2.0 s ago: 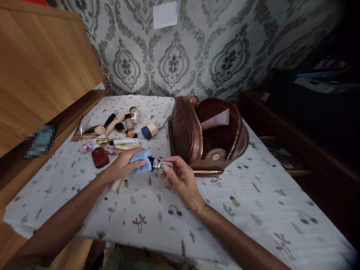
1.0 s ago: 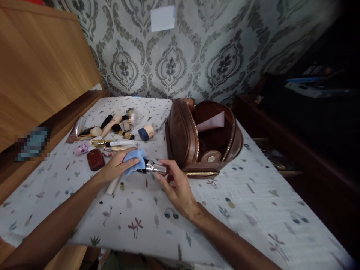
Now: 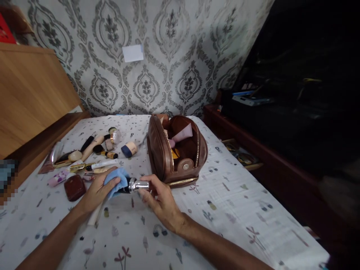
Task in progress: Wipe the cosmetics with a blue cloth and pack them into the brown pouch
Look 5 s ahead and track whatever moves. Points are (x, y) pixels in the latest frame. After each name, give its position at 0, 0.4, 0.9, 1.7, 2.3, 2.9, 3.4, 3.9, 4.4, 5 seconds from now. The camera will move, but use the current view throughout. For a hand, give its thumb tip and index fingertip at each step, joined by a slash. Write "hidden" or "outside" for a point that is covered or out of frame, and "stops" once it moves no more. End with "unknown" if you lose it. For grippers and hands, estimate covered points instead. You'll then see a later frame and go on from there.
blue cloth: (116, 181) (117, 184) (117, 186) (112, 180) (116, 180) (119, 179) (120, 181) (122, 185) (128, 155) (149, 121)
dark cosmetic tube with silver cap: (133, 184) (136, 183) (143, 178) (174, 132) (182, 123) (175, 123) (175, 126) (175, 126) (175, 127) hidden
left hand: (120, 176)/(120, 181) (118, 179)/(121, 172) (120, 181)/(125, 175) (118, 174)/(114, 164) unknown
right hand: (139, 189)/(139, 182) (143, 184)/(144, 183) (153, 178)/(154, 178) (187, 129)/(187, 129) (185, 119)/(186, 118) (177, 120)/(178, 118) (178, 124)/(175, 124) (178, 132)/(175, 130) (177, 131)/(175, 127) (180, 127)/(178, 128)

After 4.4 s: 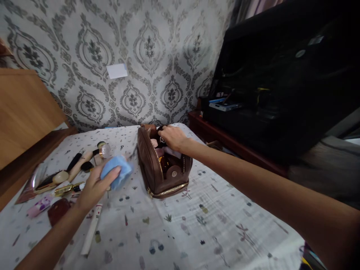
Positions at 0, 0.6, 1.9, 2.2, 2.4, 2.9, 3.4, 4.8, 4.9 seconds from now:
blue cloth: (117, 170) (136, 133) (135, 135) (134, 136) (136, 137) (135, 137) (160, 143) (112, 164) (118, 167)
left hand: (123, 169)/(121, 167) (154, 144)/(159, 148) (156, 146)/(162, 143) (156, 145)/(160, 144) (157, 145)/(164, 141) (155, 144)/(162, 144) (154, 144)/(162, 145) (106, 173)/(116, 158) (111, 173)/(121, 159)
right hand: (164, 140)/(161, 137) (166, 136)/(164, 137) (174, 153)/(166, 147) (172, 146)/(167, 144) (175, 147)/(171, 145) (173, 144)/(168, 142) (173, 145)/(165, 140) (174, 141)/(169, 140) (174, 141)/(169, 140)

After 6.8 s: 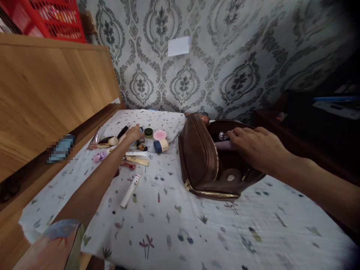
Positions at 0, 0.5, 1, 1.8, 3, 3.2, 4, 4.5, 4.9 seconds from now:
blue cloth: (141, 130) (140, 133) (141, 135) (139, 134) (99, 169) (90, 168) (131, 174) (135, 166) (153, 174)
dark red bottle with white cap: (116, 173) (116, 173) (116, 173) (116, 173) (108, 169) (101, 167) (144, 181) (150, 177) (158, 178)
slim white tube: (130, 191) (130, 191) (130, 191) (130, 191) (126, 189) (117, 168) stops
left hand: (143, 134)/(139, 129) (143, 135)/(138, 130) (143, 135)/(138, 130) (138, 135)/(139, 131) (111, 167)/(107, 152) (104, 164)/(102, 149) (136, 173)/(139, 163) (138, 164)/(142, 153) (154, 177)/(161, 170)
right hand: (238, 141)/(230, 141) (238, 143)/(227, 139) (229, 141)/(224, 140) (151, 180)/(146, 177) (122, 217)/(118, 203) (120, 203)/(114, 186) (152, 188)/(152, 168) (157, 177)/(158, 173) (160, 175)/(159, 171)

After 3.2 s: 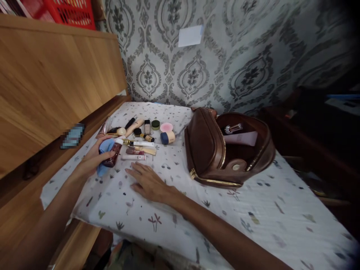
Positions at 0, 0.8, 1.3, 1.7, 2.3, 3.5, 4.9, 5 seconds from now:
blue cloth: (105, 154) (142, 161) (146, 154) (163, 162) (156, 159) (158, 166) (145, 172) (146, 172)
dark red bottle with white cap: (112, 154) (152, 169) (158, 166) (165, 168) (159, 172) (163, 173) (163, 166) (164, 166)
left hand: (118, 150)/(115, 137) (146, 160)/(148, 152) (148, 152)/(153, 143) (164, 165)/(170, 158) (162, 163)/(163, 160) (164, 177)/(165, 162) (158, 151)/(164, 163) (158, 153)/(164, 163)
right hand: (132, 186)/(126, 172) (161, 174)/(161, 157) (167, 164)/(167, 161) (169, 163)/(168, 160) (166, 168)/(165, 164) (166, 167)/(167, 165) (174, 160)/(173, 155) (174, 160)/(173, 154)

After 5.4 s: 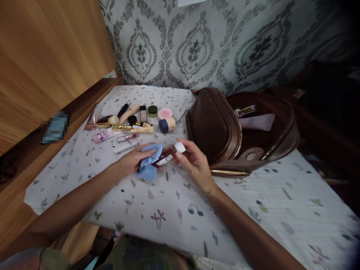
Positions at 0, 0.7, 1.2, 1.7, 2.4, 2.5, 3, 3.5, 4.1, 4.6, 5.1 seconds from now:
blue cloth: (150, 163) (155, 162) (149, 160) (151, 163) (150, 161) (149, 162) (156, 163) (158, 166) (149, 164) (148, 164) (163, 158)
dark red bottle with white cap: (165, 156) (170, 158) (167, 159) (172, 157) (170, 167) (169, 167) (174, 159) (176, 156) (172, 156) (166, 156) (190, 155)
left hand: (160, 150)/(161, 151) (165, 156)/(158, 155) (160, 149)/(158, 147) (160, 157)/(162, 147) (159, 153)/(159, 156) (159, 152)/(157, 156) (162, 158)/(169, 149) (166, 171)/(171, 149) (156, 155)/(162, 154) (157, 146)/(161, 149) (173, 140)/(173, 138)
right hand: (177, 152)/(176, 141) (165, 168)/(168, 143) (165, 166)/(166, 146) (170, 159)/(172, 151) (161, 169)/(163, 155) (161, 170)/(162, 155) (166, 159)/(176, 151) (172, 156)/(176, 146) (174, 158)/(174, 143) (175, 155)/(174, 146) (214, 163)/(208, 149)

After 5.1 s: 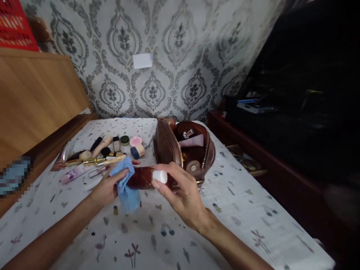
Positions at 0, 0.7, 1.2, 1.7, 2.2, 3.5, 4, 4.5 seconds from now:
blue cloth: (126, 184) (161, 136) (174, 123) (173, 124) (175, 123) (187, 140) (189, 140) (190, 139)
dark red bottle with white cap: (144, 178) (210, 144) (203, 150) (202, 150) (203, 150) (195, 147) hidden hidden
left hand: (131, 168)/(135, 165) (173, 138)/(175, 136) (184, 141)/(189, 146) (187, 142)/(188, 144) (186, 142)/(189, 145) (185, 141)/(190, 143) (185, 141)/(193, 142) (188, 140)/(199, 137)
right hand: (154, 181)/(151, 171) (218, 140)/(215, 135) (206, 145)/(202, 144) (203, 148)/(200, 144) (203, 148)/(202, 146) (197, 146)/(196, 147) (197, 144)/(193, 145) (202, 146)/(200, 149)

